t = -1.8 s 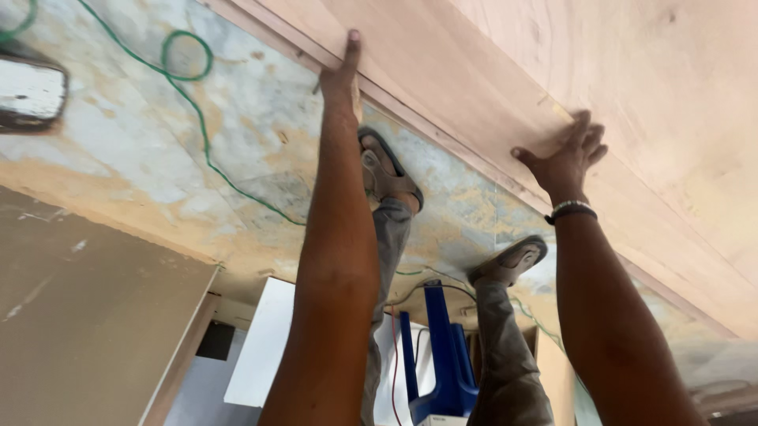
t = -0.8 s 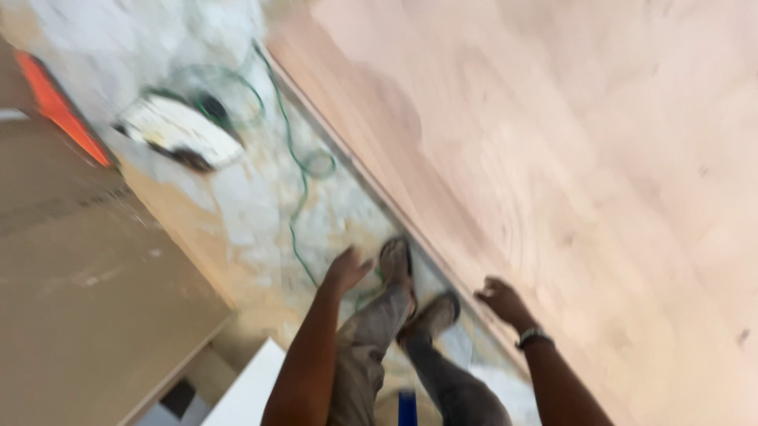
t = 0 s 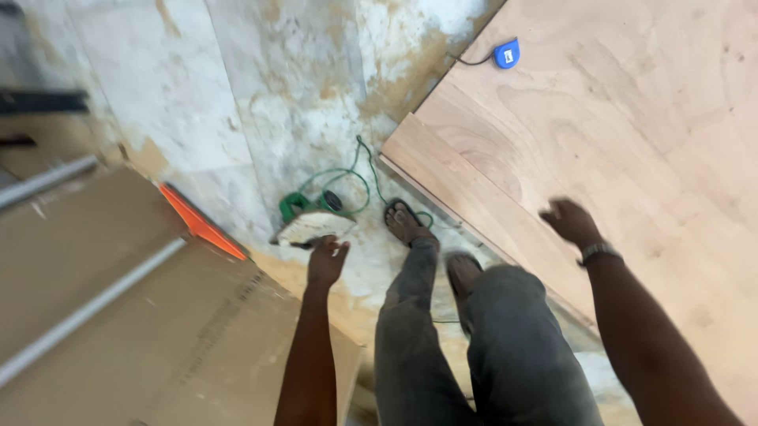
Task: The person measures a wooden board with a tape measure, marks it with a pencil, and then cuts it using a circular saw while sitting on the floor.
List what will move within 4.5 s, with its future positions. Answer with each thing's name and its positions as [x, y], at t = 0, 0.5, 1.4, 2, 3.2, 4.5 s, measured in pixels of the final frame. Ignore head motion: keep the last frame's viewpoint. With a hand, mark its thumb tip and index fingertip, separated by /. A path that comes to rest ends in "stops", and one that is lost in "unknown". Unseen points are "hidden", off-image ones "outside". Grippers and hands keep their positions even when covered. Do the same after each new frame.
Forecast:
long narrow plywood strip: [521, 245] [521, 245] [521, 245] [521, 245] [521, 245] [469, 217]
blue tape measure: [507, 54] [507, 54] [533, 71] [539, 82] [536, 98] [481, 123]
left hand: [350, 246]/[338, 239] [291, 137]/[282, 139] outside outside [527, 110]/[529, 104] [481, 151]/[471, 141]
right hand: [535, 211]/[547, 197] [475, 90]/[519, 71] [536, 75]/[544, 95] [536, 71]/[552, 90] [449, 166]/[438, 177] [341, 138]/[362, 134]

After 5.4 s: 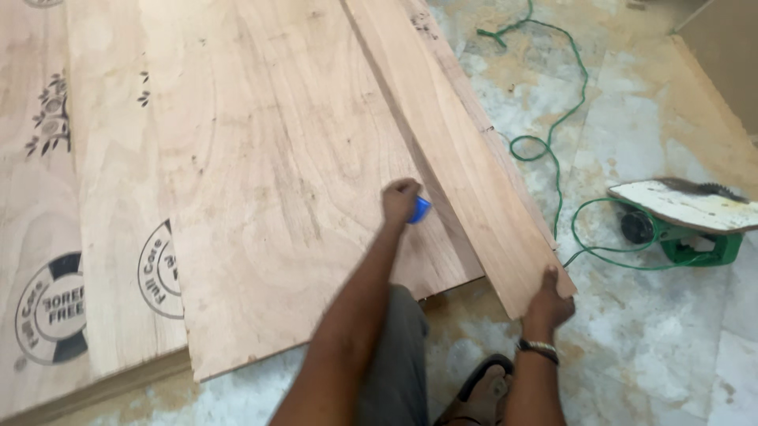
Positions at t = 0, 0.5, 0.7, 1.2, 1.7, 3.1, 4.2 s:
long narrow plywood strip: [448, 130] [422, 52] [425, 72] [439, 123] [413, 108] [315, 271] [315, 271]
blue tape measure: [418, 209] [270, 220] [282, 256] [249, 296] [249, 296] [222, 374] [454, 244]
left hand: [416, 184]/[415, 182] [278, 187]/[260, 191] [284, 228]/[269, 234] [466, 180]/[457, 193] [422, 145]/[425, 153] [186, 372]/[217, 352] [466, 252]/[455, 239]
right hand: [552, 265]/[556, 270] [544, 194]/[549, 190] [549, 228]/[548, 224] [567, 286]/[553, 281] [510, 233]/[525, 237] [334, 277]/[337, 246] [562, 213]/[561, 212]

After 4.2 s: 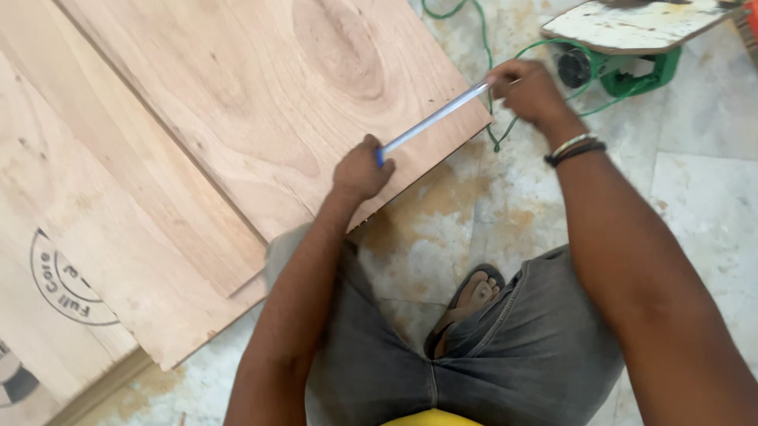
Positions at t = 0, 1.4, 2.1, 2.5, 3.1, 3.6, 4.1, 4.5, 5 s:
blue tape measure: [375, 157] [333, 196] [333, 195] [333, 197] [334, 197] [333, 197] [334, 196] [334, 196] [404, 152]
light blue pencil: hidden hidden [381, 107] [390, 151] [384, 160] [382, 162] [383, 162] [383, 163] [428, 121]
left hand: [392, 162]/[377, 149] [331, 186]/[334, 186] [334, 186]/[338, 185] [335, 185]/[338, 184] [338, 188]/[342, 187] [341, 190]/[341, 188] [339, 190]/[341, 187] [343, 190]/[341, 187] [382, 140]/[381, 136]
right hand: [488, 81]/[487, 80] [434, 173]/[431, 171] [355, 112]/[354, 123] [374, 163]/[370, 163] [371, 171]/[366, 172] [369, 173]/[363, 175] [369, 174]/[365, 174] [370, 174]/[367, 174] [407, 115]/[405, 105]

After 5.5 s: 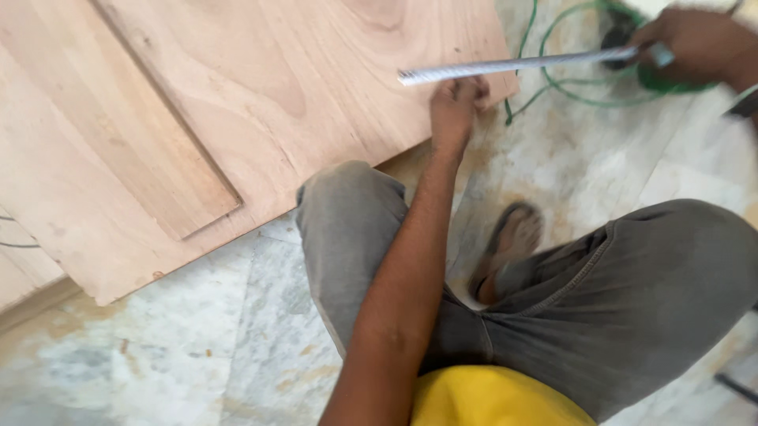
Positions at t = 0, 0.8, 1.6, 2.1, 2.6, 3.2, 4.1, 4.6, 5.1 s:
blue tape measure: [657, 50] [509, 23] outside [479, 2] [481, 50] [523, 20] outside hidden hidden
light blue pencil: [661, 54] [494, 31] [455, 12] [462, 17] [477, 69] [515, 28] hidden hidden hidden
left hand: [471, 80]/[480, 85] [479, 162]/[464, 162] [447, 147]/[440, 146] [438, 142]/[435, 143] [425, 119]/[422, 120] [414, 104]/[410, 104] [415, 117]/[409, 117] [447, 133]/[434, 128] [490, 162]/[477, 149]
right hand: [644, 68]/[643, 60] [492, 31]/[499, 29] [463, 2]/[468, 2] [471, 3]/[476, 6] [479, 55]/[480, 57] [503, 28]/[511, 25] [495, 13]/[500, 16] unknown

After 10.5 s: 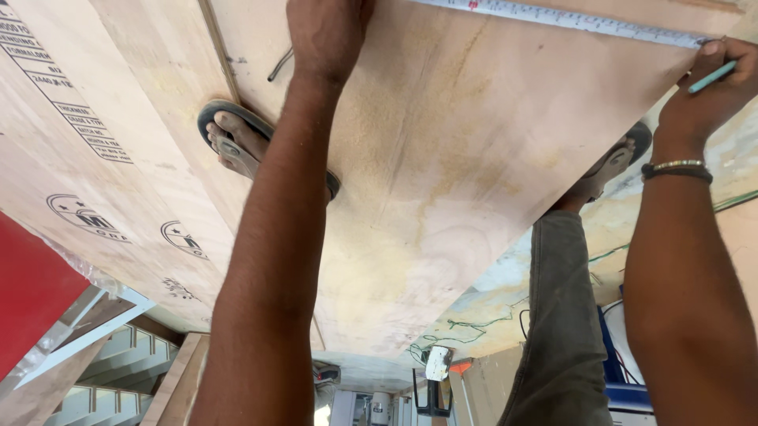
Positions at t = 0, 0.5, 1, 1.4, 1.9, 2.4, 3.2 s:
blue tape measure: [349, 6] outside outside outside outside outside [353, 3]
light blue pencil: [712, 77] [497, 64] [489, 57] [509, 58] [506, 54] [503, 54] [519, 131]
left hand: outside outside outside outside outside outside [374, 8]/[370, 1]
right hand: [714, 47]/[710, 58] [486, 59]/[479, 38] [461, 32]/[462, 19] [477, 32]/[481, 23] [478, 30]/[481, 19] [477, 32]/[479, 20] [492, 116]/[490, 110]

